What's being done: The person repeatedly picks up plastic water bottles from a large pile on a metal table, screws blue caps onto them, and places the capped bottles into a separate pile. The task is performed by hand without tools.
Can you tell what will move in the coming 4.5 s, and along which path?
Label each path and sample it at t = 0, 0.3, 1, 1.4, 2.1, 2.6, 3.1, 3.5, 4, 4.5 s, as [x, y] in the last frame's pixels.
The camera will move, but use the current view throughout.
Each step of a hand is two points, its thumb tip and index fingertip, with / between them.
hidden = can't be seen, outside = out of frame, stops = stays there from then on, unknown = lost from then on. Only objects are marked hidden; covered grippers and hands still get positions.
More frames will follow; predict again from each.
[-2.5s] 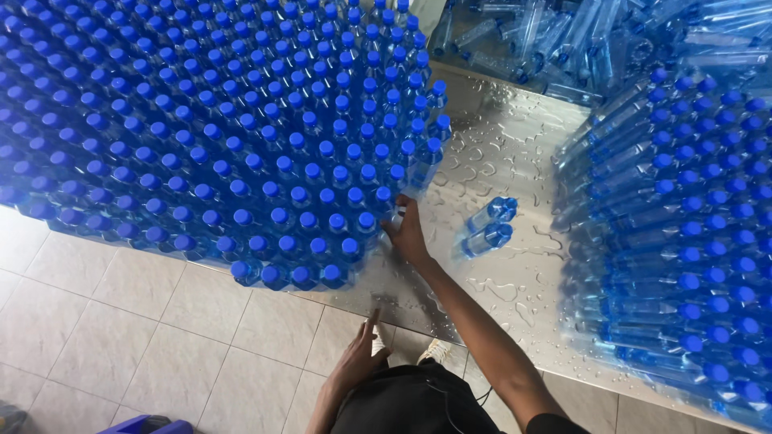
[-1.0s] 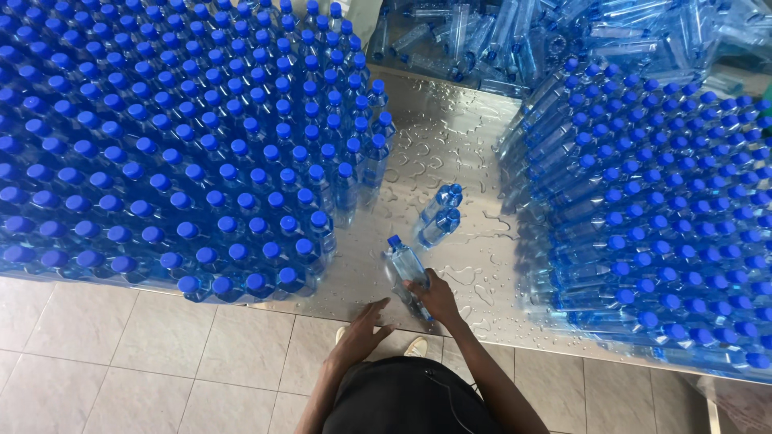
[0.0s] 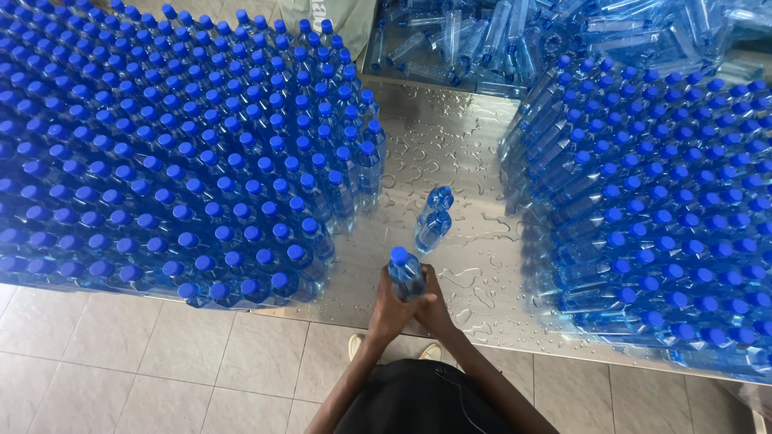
blue-capped plastic water bottle: [405, 275] [401, 272] [419, 295] [432, 330] [476, 314] [489, 315] [510, 267] [563, 229] hidden hidden
blue-capped plastic water bottle: [318, 242] [318, 242] [318, 242] [318, 242] [318, 242] [318, 242] [318, 242] [318, 242] [318, 242] [357, 267]
left hand: [433, 293]/[391, 261] [431, 287]/[403, 256] [439, 311]/[432, 278] [445, 351]/[454, 314] [493, 329]/[490, 299] [508, 337]/[508, 308] [518, 297]/[503, 250] [439, 333]/[432, 294] [365, 342]/[359, 317] [362, 311]/[337, 284]
right hand: [396, 290]/[410, 272] [419, 306]/[414, 280] [456, 287]/[472, 292] [468, 338]/[479, 317] [520, 283]/[535, 314] [533, 307]/[548, 320] [520, 269]/[528, 259] [563, 211]/[580, 204] [335, 257]/[331, 224] [375, 287]/[378, 258]

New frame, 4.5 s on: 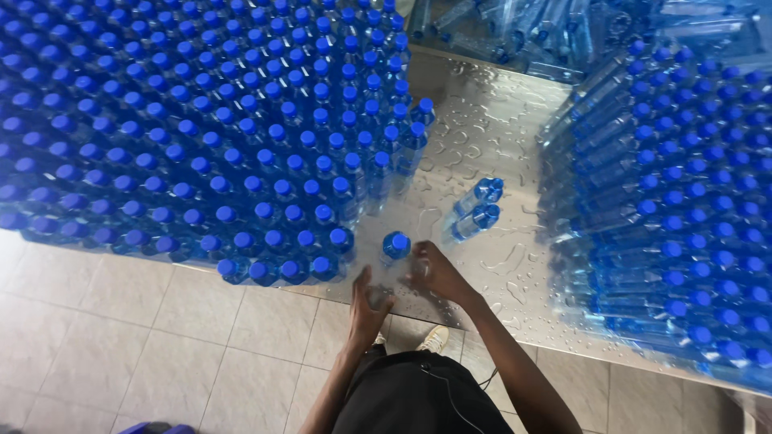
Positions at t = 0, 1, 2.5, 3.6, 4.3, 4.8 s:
blue-capped plastic water bottle: [393, 253] [466, 287] [485, 295] [609, 258] hidden hidden
blue-capped plastic water bottle: [341, 246] [341, 246] [341, 246] [341, 246] [341, 246] [394, 267]
left hand: [395, 298]/[370, 268] [464, 309]/[469, 271] [486, 306]/[507, 284] [488, 321]/[484, 275] [376, 333]/[369, 307] [403, 308]/[368, 265]
right hand: [409, 275]/[414, 245] [496, 295]/[492, 270] [536, 286]/[543, 321] [607, 245]/[623, 238] [354, 269]/[355, 228] [416, 283]/[419, 257]

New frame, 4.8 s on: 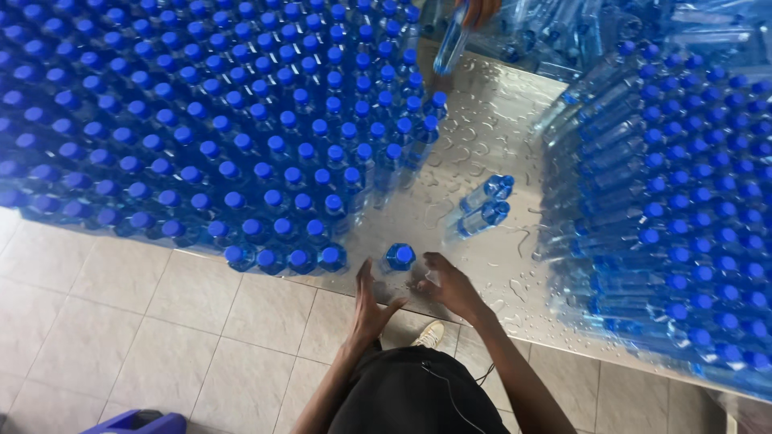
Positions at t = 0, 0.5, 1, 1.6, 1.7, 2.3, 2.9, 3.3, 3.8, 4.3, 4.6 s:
blue-capped plastic water bottle: [398, 260] [427, 264] [416, 263] [451, 280] [448, 285] [458, 284] [472, 302] [470, 336] [483, 319] [510, 299] [534, 295]
left hand: [405, 303]/[371, 258] [440, 275]/[433, 247] [424, 275]/[426, 249] [458, 305]/[461, 266] [455, 307]/[464, 271] [460, 303]/[473, 271] [475, 324]/[489, 287] [472, 365]/[505, 333] [502, 354]/[511, 315] [519, 314]/[533, 290] [538, 307]/[550, 281]
right hand: [420, 278]/[423, 252] [453, 266]/[445, 248] [513, 281]/[510, 259] [485, 291]/[478, 268] [484, 302]/[486, 278] [503, 298]/[504, 275] [505, 311]/[517, 307] [514, 359]/[535, 325] [524, 320]/[532, 309] [560, 289]/[570, 318] [581, 297]/[584, 299]

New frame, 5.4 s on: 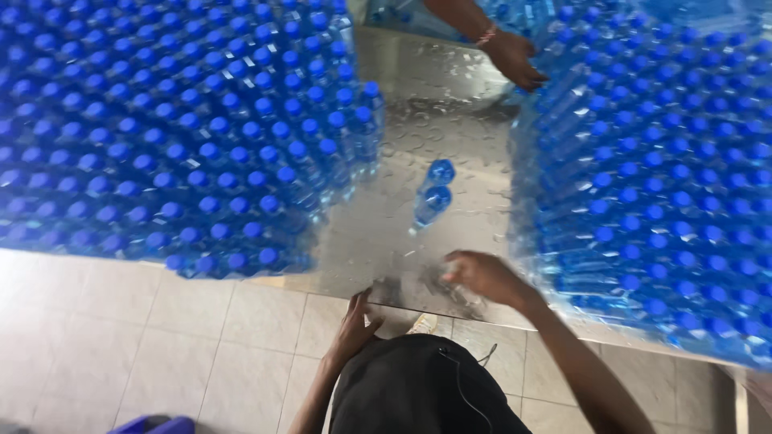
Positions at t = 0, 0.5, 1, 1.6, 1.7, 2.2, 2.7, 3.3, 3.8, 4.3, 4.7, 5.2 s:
blue-capped plastic water bottle: [282, 262] [291, 267] [372, 257] [393, 258] [393, 258] [394, 258] [392, 254] [395, 244] [386, 264] [393, 270] [388, 261] [397, 277]
left hand: [383, 318]/[372, 287] [310, 313]/[299, 299] [346, 283]/[335, 259] [363, 295]/[355, 270] [364, 294]/[358, 270] [370, 292]/[363, 271] [374, 288]/[365, 267] [380, 276]/[366, 248] [418, 285]/[386, 236] [388, 259]/[359, 241] [411, 268]/[384, 240] [413, 293]/[411, 254]
right hand: [447, 277]/[445, 261] [294, 281]/[297, 247] [358, 257]/[378, 241] [382, 254]/[393, 254] [381, 253]/[392, 255] [383, 253]/[393, 257] [380, 257]/[400, 247] [379, 259]/[402, 237] [373, 276]/[393, 246] [382, 258]/[389, 269] [383, 275]/[395, 249] [429, 286]/[423, 261]

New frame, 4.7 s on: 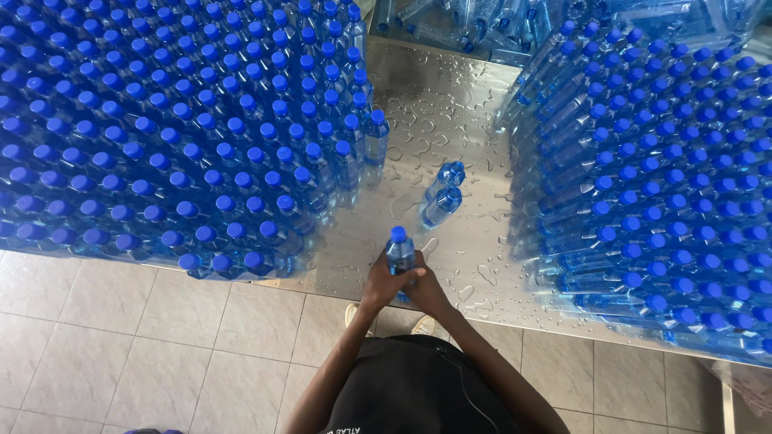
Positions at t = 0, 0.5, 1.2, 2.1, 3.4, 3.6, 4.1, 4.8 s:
blue-capped plastic water bottle: [401, 259] [414, 272] [432, 315] [463, 290] hidden hidden hidden hidden
blue-capped plastic water bottle: [267, 264] [267, 264] [267, 264] [267, 264] [267, 264] [267, 264] [287, 266] [376, 243]
left hand: [423, 266]/[395, 239] [426, 290]/[424, 252] [446, 340]/[464, 300] [472, 298]/[484, 281] [366, 310]/[351, 280] [315, 305]/[301, 297] [314, 267]/[272, 266] [380, 258]/[367, 237]
right hand: [395, 274]/[405, 248] [446, 281]/[440, 257] [465, 322]/[479, 314] [510, 290]/[522, 313] [357, 257]/[354, 240] [313, 236]/[309, 228] [374, 273]/[369, 266] [426, 275]/[420, 269]

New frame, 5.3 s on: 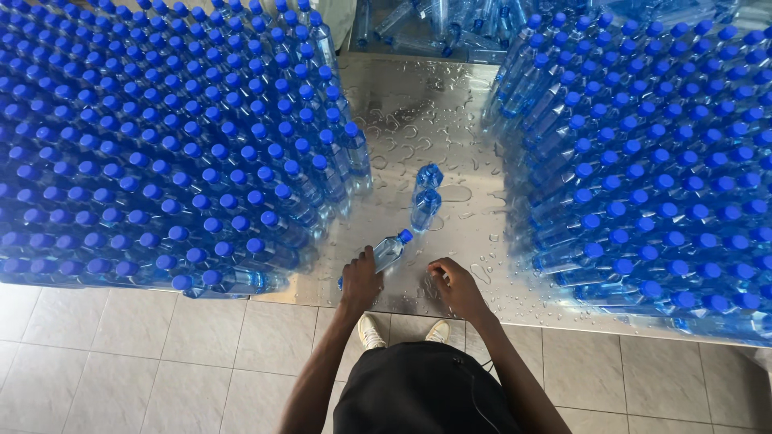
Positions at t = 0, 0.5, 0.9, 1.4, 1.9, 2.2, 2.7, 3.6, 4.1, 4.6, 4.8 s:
blue-capped plastic water bottle: [376, 259] [372, 263] [370, 265] [388, 263] [413, 280] [423, 283] [452, 299] [524, 306] [575, 282] hidden hidden
left hand: [380, 273]/[371, 258] [374, 276]/[368, 258] [372, 273]/[367, 257] [387, 279]/[383, 252] [413, 297]/[419, 266] [419, 301]/[424, 273] [446, 320]/[456, 293] [530, 322]/[534, 289] [452, 311]/[453, 277] [329, 303]/[314, 282] [289, 290]/[262, 274]
right hand: [433, 272]/[428, 268] [418, 249]/[412, 236] [414, 253]/[412, 243] [414, 256]/[415, 246] [443, 286]/[444, 263] [449, 267]/[469, 282] [490, 290]/[501, 296] [554, 305]/[564, 304] [577, 292]/[603, 275] [350, 271]/[349, 250] [288, 268]/[295, 243]

